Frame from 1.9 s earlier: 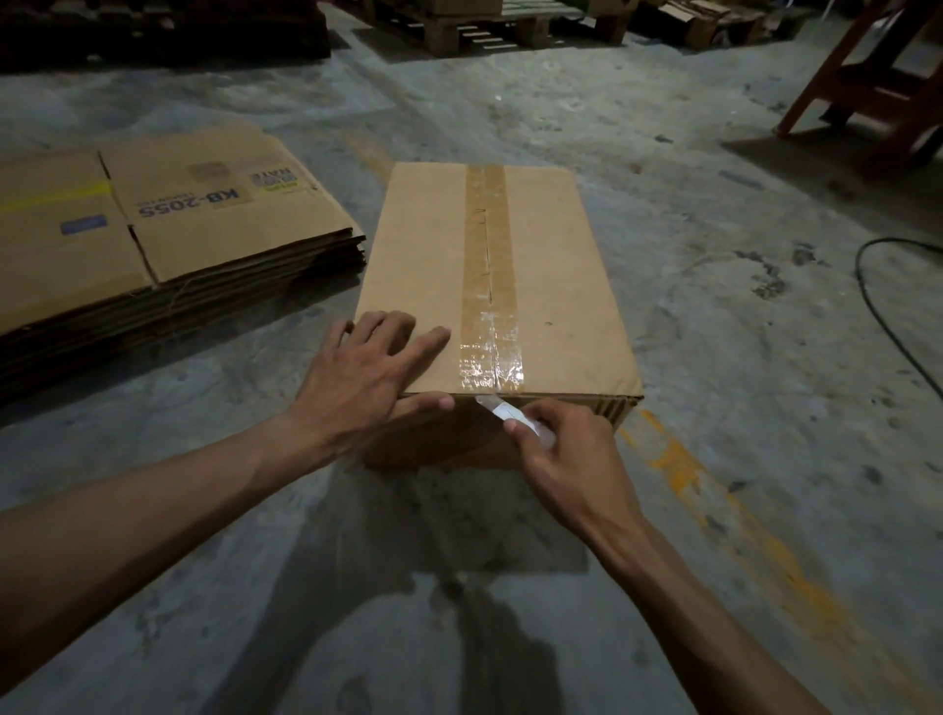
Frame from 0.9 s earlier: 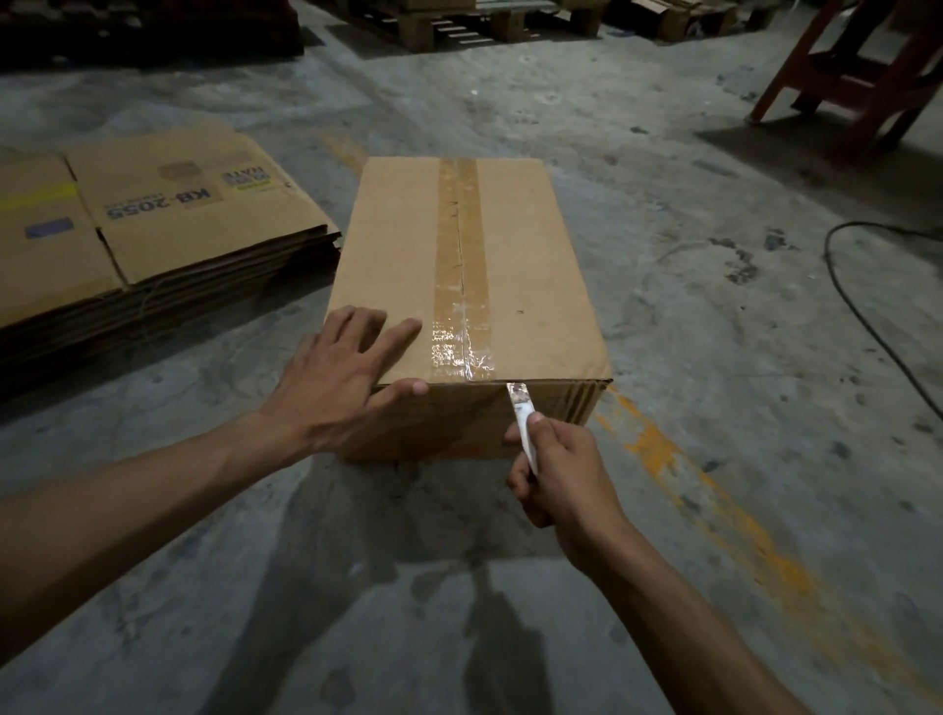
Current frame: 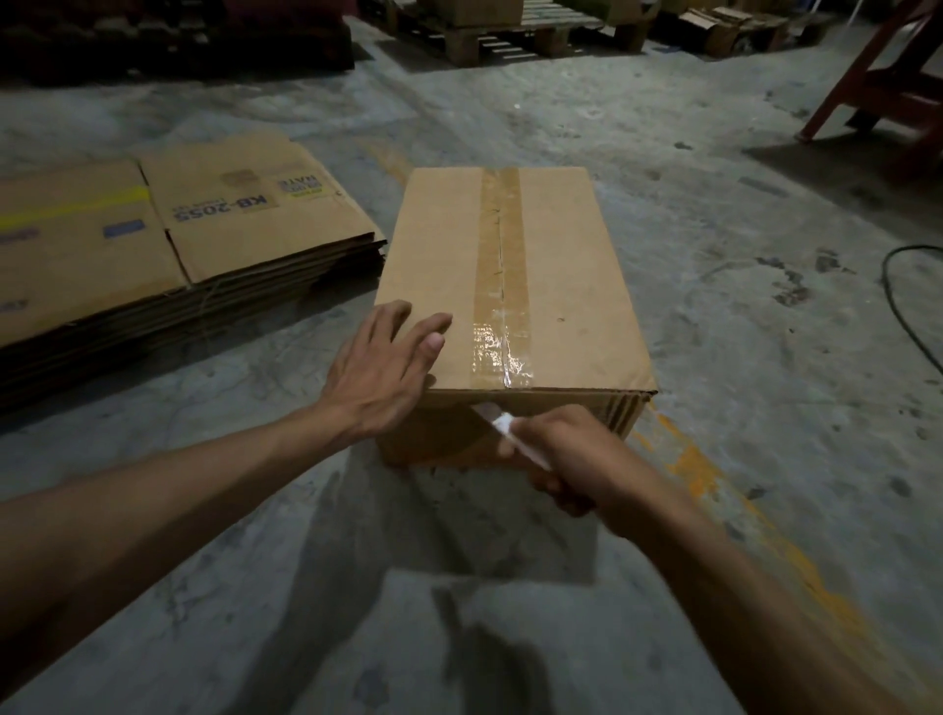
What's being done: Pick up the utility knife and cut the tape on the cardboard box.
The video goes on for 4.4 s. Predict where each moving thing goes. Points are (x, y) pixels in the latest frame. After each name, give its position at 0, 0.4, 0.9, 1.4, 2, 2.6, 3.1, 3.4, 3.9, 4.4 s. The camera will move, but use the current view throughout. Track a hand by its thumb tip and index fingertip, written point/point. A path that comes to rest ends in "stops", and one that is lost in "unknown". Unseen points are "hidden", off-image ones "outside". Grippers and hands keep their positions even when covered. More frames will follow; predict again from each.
white utility knife: (505, 426) (540, 269) (545, 320) (552, 250) (559, 293) (412, 283) (383, 293) (400, 294) (456, 304) (545, 312)
cardboard box with orange stripe: (511, 302) (506, 307) (512, 315) (484, 312) (551, 337) (568, 373) (572, 375) stops
left hand: (438, 332)/(443, 310) (521, 424)/(528, 333) (436, 405)/(467, 333) (444, 339)/(384, 293) (443, 348)/(378, 276) (423, 332)/(375, 312) (378, 316)/(347, 302) stops
right hand: (515, 417)/(499, 451) (550, 268)/(537, 307) (548, 303)/(508, 334) (553, 259)/(542, 292) (564, 285)/(572, 328) (414, 277)/(446, 300) (390, 277)/(392, 278) (409, 283)/(410, 284) (463, 293)/(468, 297) (553, 300)/(558, 309)

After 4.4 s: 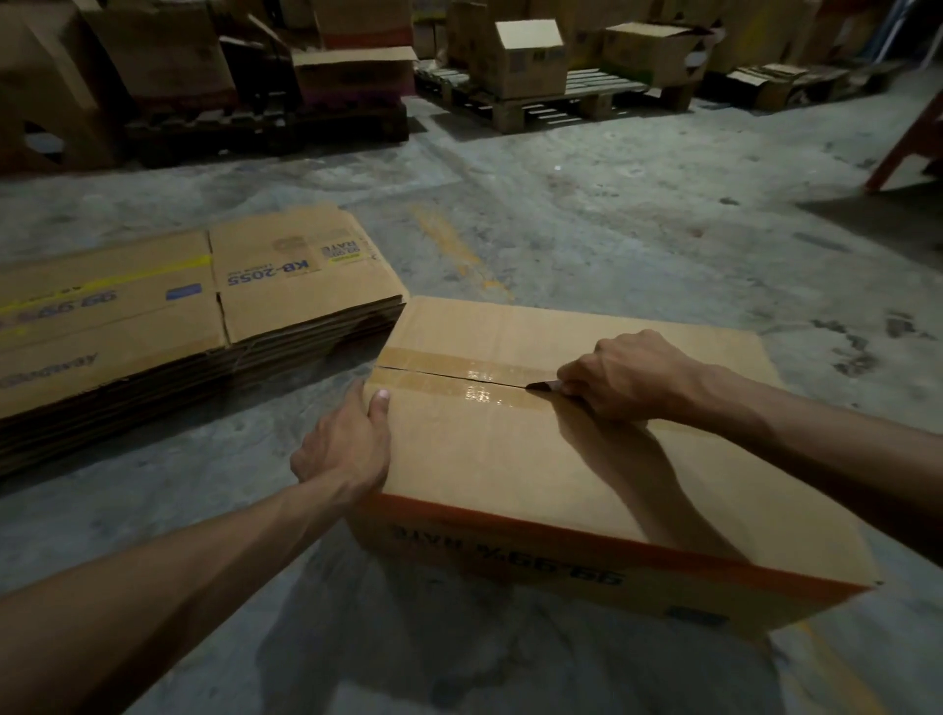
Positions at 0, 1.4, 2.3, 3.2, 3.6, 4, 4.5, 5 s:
white utility knife: (551, 386) (648, 402) (719, 382) (710, 399) (748, 449) (713, 486) (721, 471) (765, 466)
cardboard box with orange stripe: (589, 450) (602, 445) (642, 387) (652, 369) (659, 371) stops
left hand: (378, 384)/(362, 373) (580, 469)/(504, 416) (661, 390)/(594, 358) (608, 331)/(584, 316) (624, 367)/(601, 341) (618, 365)/(602, 341) (649, 379)/(621, 347) (651, 384)/(635, 350)
right hand: (558, 375)/(566, 382) (651, 389)/(664, 399) (739, 392)/(726, 391) (724, 408)/(727, 416) (756, 442)/(733, 482) (740, 473)/(735, 503) (706, 452)/(714, 462) (755, 450)/(771, 469)

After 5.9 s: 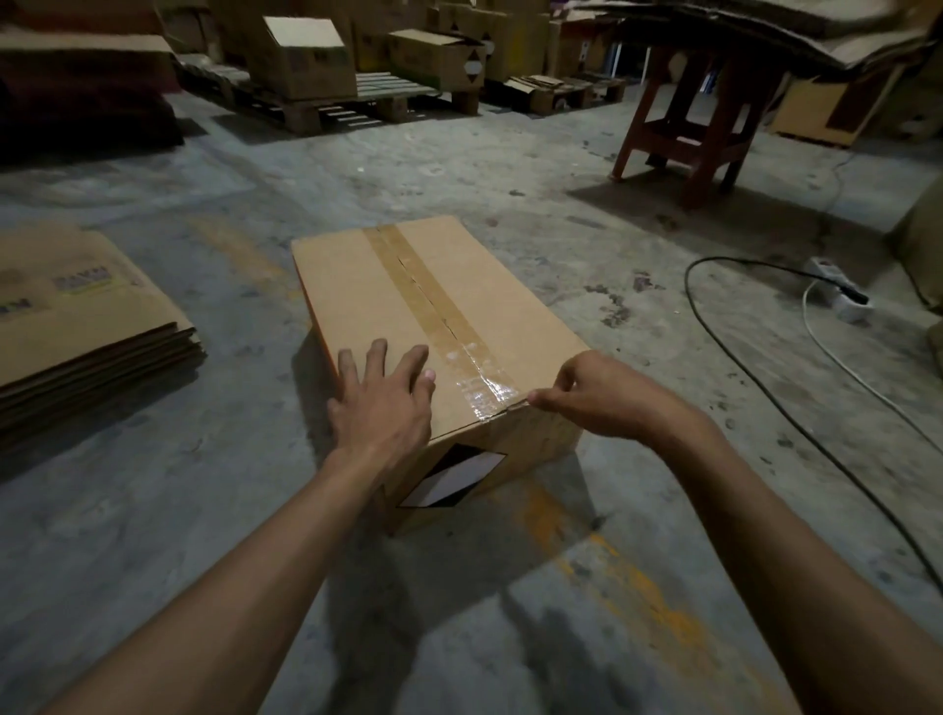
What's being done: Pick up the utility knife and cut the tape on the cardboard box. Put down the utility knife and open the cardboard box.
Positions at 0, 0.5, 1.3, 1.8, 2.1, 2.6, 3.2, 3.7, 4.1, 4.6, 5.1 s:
white utility knife: (539, 395) (470, 332) (483, 364) (519, 410) (521, 418) (519, 408) (487, 477) (380, 568) stops
cardboard box with orange stripe: (445, 354) (443, 352) (440, 355) (466, 359) (467, 360) (468, 357) (461, 351) (456, 349) (456, 349) (459, 348) (467, 349)
left hand: (427, 366)/(422, 340) (429, 366)/(420, 339) (425, 365)/(417, 338) (431, 364)/(427, 336) (428, 365)/(423, 334) (434, 361)/(423, 334) (466, 377)/(439, 339) (478, 408)/(438, 343) (477, 411)/(444, 341) (479, 419)/(457, 341) (484, 409)/(452, 341)
right hand: (523, 391)/(567, 414) (471, 331)/(480, 343) (491, 380)/(492, 372) (528, 424)/(530, 424) (535, 439)/(531, 430) (533, 440)/(526, 431) (484, 480)/(488, 504) (457, 471)/(457, 473) (530, 413)/(521, 364) (540, 391)/(531, 353) (572, 348)/(574, 325)

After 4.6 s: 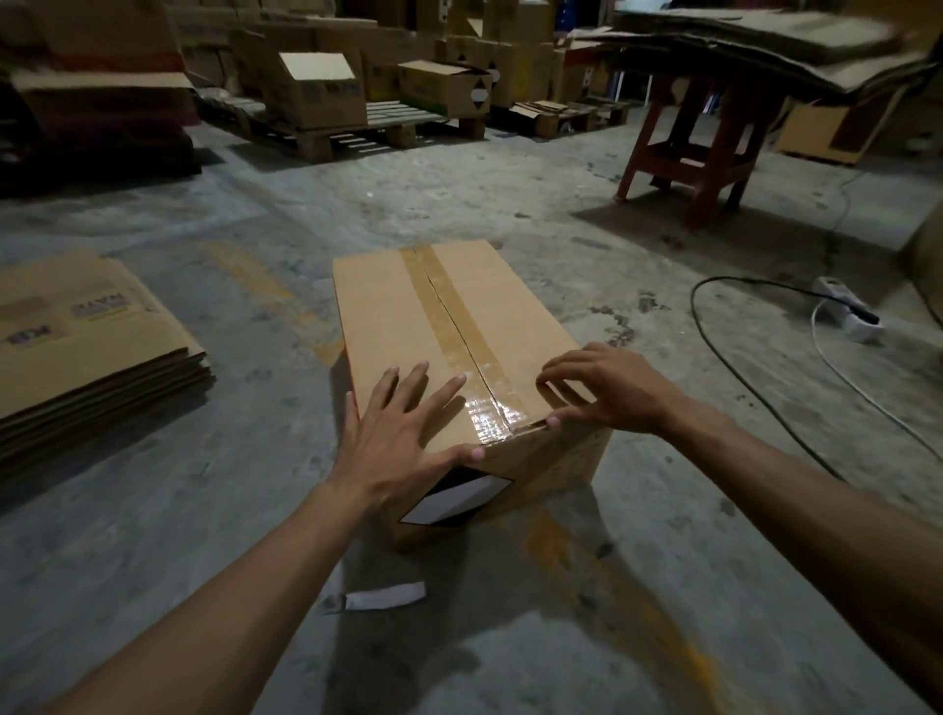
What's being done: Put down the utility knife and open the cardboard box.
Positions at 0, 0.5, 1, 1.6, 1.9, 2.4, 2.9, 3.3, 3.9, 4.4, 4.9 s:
cardboard box with orange stripe: (460, 376) (468, 377) (488, 331) (329, 337) (248, 352) (227, 364) (302, 355) (369, 329) (427, 330) stops
left hand: (480, 447)/(459, 368) (485, 437)/(454, 367) (505, 248)/(491, 287) (148, 193)/(243, 258) (67, 335)/(86, 350) outside outside (64, 358)/(130, 373) (316, 361)/(326, 320) (293, 260)/(297, 247) (156, 206)/(191, 242)
right hand: (541, 418)/(534, 379) (574, 373)/(576, 350) (620, 216)/(600, 248) (348, 178)/(363, 130) (306, 307)/(316, 309) (395, 383)/(380, 371) (434, 351)/(427, 349) (560, 289)/(567, 325) (400, 276)/(434, 257) (419, 329)/(394, 272) (556, 280)/(519, 245)

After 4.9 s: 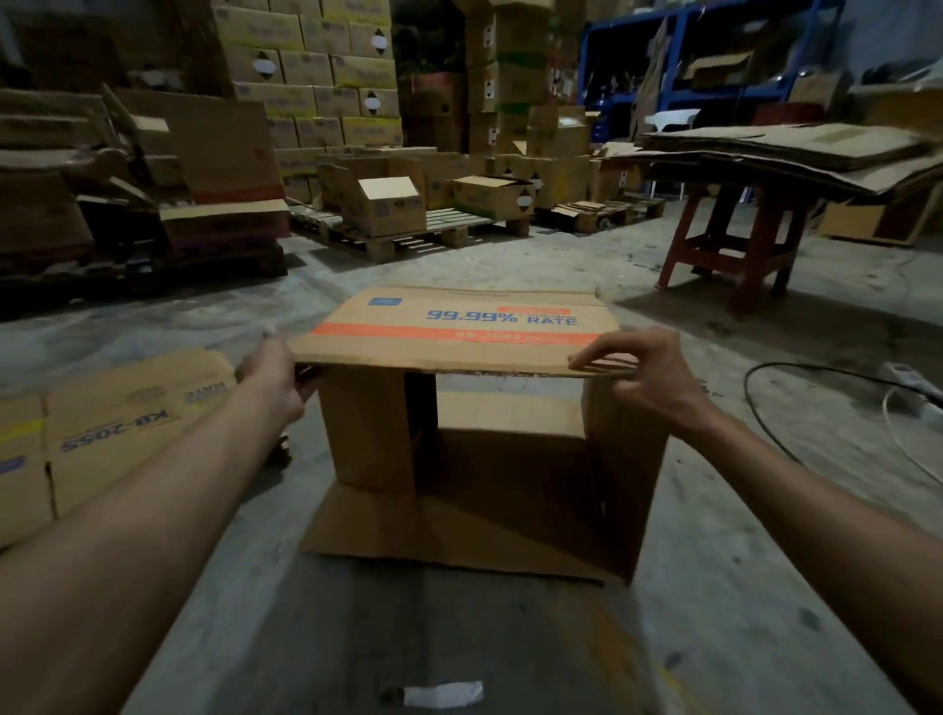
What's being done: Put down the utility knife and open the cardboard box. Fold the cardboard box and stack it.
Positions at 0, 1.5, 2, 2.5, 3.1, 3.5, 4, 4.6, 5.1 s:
cardboard box with orange stripe: (486, 420) (558, 423) (556, 419) (554, 416) (538, 459) (561, 467) (596, 462) (543, 481) (541, 516)
left hand: (280, 324)/(299, 348) (551, 399)/(529, 381) unknown
right hand: (605, 380)/(571, 352) (629, 457)/(640, 446) unknown

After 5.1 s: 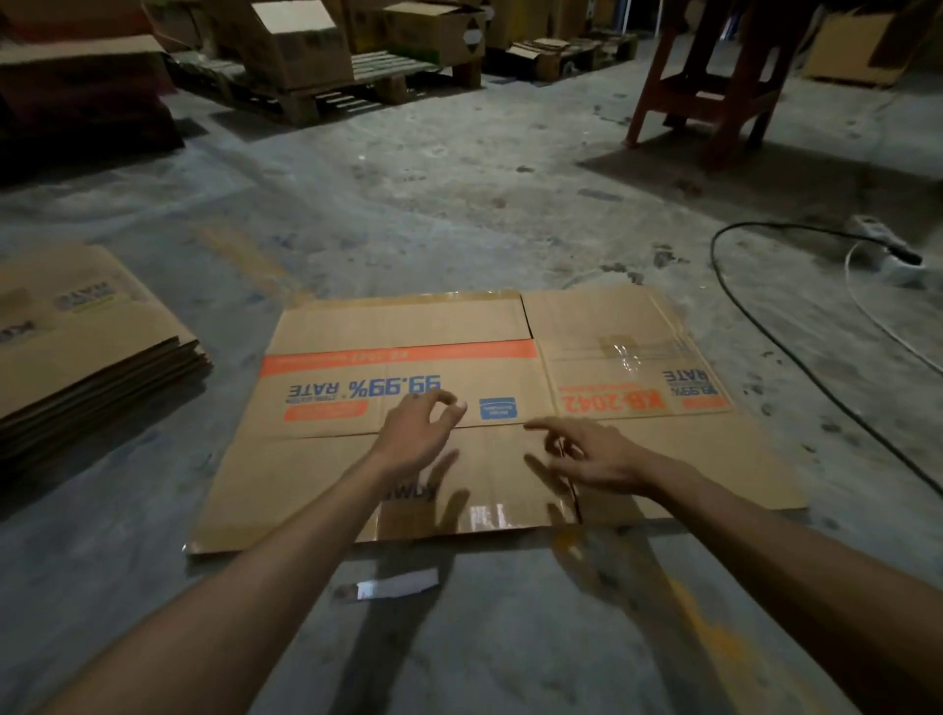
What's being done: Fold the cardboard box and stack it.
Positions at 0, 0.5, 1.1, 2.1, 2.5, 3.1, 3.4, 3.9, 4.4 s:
cardboard box with orange stripe: (494, 405) (483, 408) (488, 411) (490, 387) (393, 324) outside outside outside outside
left hand: (464, 393)/(455, 399) (456, 391)/(445, 374) (406, 376)/(391, 360) (240, 412)/(216, 419) outside outside outside outside outside
right hand: (537, 457)/(525, 424) (496, 397)/(507, 361) (569, 370)/(586, 355) (654, 439)/(668, 461) (611, 384)/(643, 398) (148, 315)/(209, 315) (13, 430)/(48, 417) outside outside

